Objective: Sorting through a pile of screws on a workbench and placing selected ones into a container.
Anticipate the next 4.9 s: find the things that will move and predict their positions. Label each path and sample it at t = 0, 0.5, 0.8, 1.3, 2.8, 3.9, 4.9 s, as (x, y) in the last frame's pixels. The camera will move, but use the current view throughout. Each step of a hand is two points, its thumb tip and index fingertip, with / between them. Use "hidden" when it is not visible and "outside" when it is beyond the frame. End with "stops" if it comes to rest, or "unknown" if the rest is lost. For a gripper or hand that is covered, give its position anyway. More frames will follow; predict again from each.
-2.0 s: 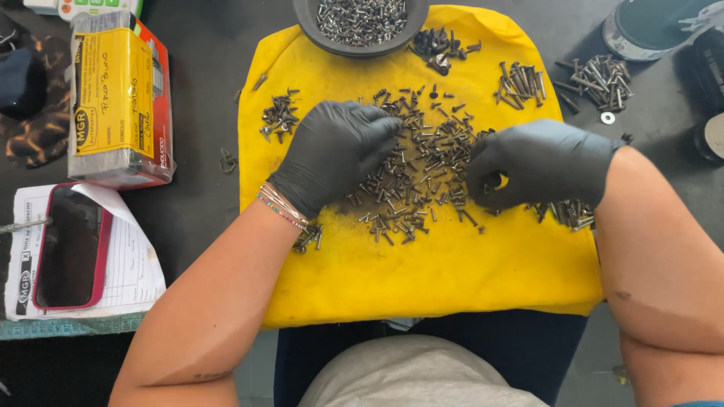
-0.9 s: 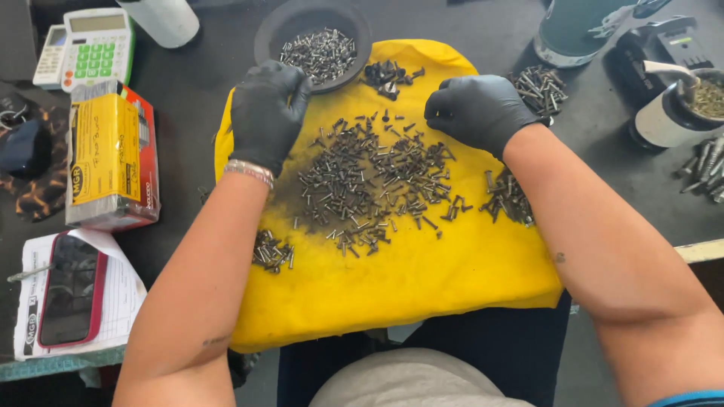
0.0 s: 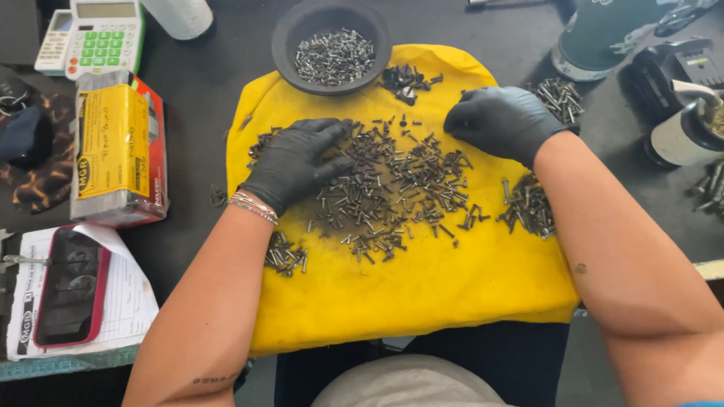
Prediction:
left hand: (348, 164)/(350, 123) (351, 161)/(355, 130) (313, 134)/(332, 125) (330, 144)/(334, 142) (337, 169)/(322, 154) (331, 171)/(338, 169) (361, 169)/(368, 166)
right hand: (455, 130)/(446, 127) (448, 138)/(442, 131) (447, 139)/(440, 131) (447, 139)/(443, 132) (446, 144)/(446, 134) (411, 171)/(407, 162) (401, 198)/(382, 172)

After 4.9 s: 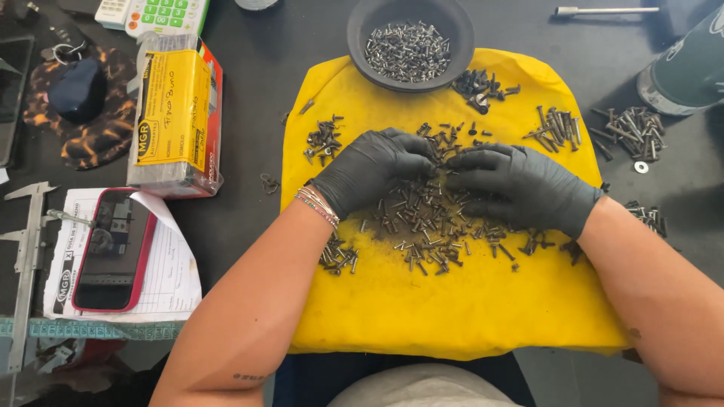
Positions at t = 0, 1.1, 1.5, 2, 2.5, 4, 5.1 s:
left hand: (426, 175)/(434, 173) (426, 205)/(420, 194) (418, 171)/(422, 167) (431, 196)/(441, 195) (436, 210)/(442, 194) (446, 207)/(428, 199) (404, 129)/(398, 127)
right hand: (464, 211)/(448, 181) (494, 214)/(484, 199) (467, 219)/(448, 173) (464, 219)/(451, 211) (482, 197)/(475, 180) (468, 233)/(461, 220) (467, 253)/(459, 242)

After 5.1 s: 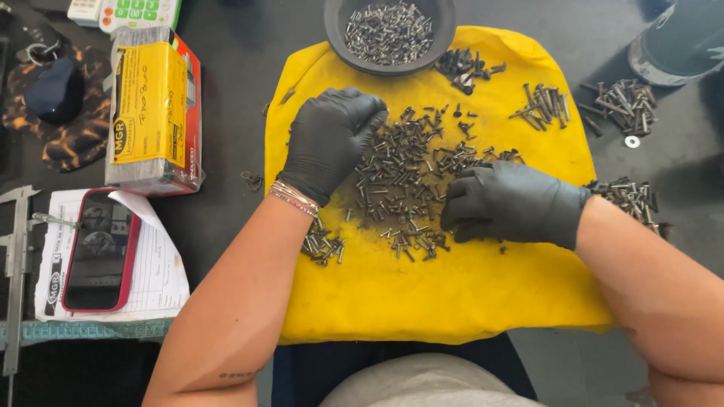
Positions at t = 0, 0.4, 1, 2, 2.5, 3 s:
small metal screw: hidden hidden (468, 118) (402, 43) hidden hidden
left hand: (385, 115)/(379, 113) (374, 56)/(373, 48) (469, 132)/(473, 125) (393, 72)/(405, 48) (430, 169)/(434, 149) (451, 172)/(447, 163)
right hand: (456, 239)/(447, 227) (450, 226)/(447, 225) (474, 141)/(471, 129) (480, 203)/(464, 197) (476, 190)/(470, 185) (514, 182)/(507, 179)

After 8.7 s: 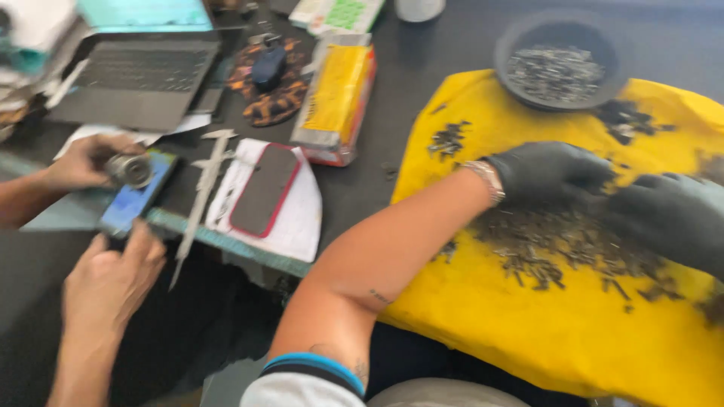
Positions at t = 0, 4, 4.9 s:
left hand: (593, 200)/(601, 191) (600, 162)/(609, 168) (538, 100)/(556, 77)

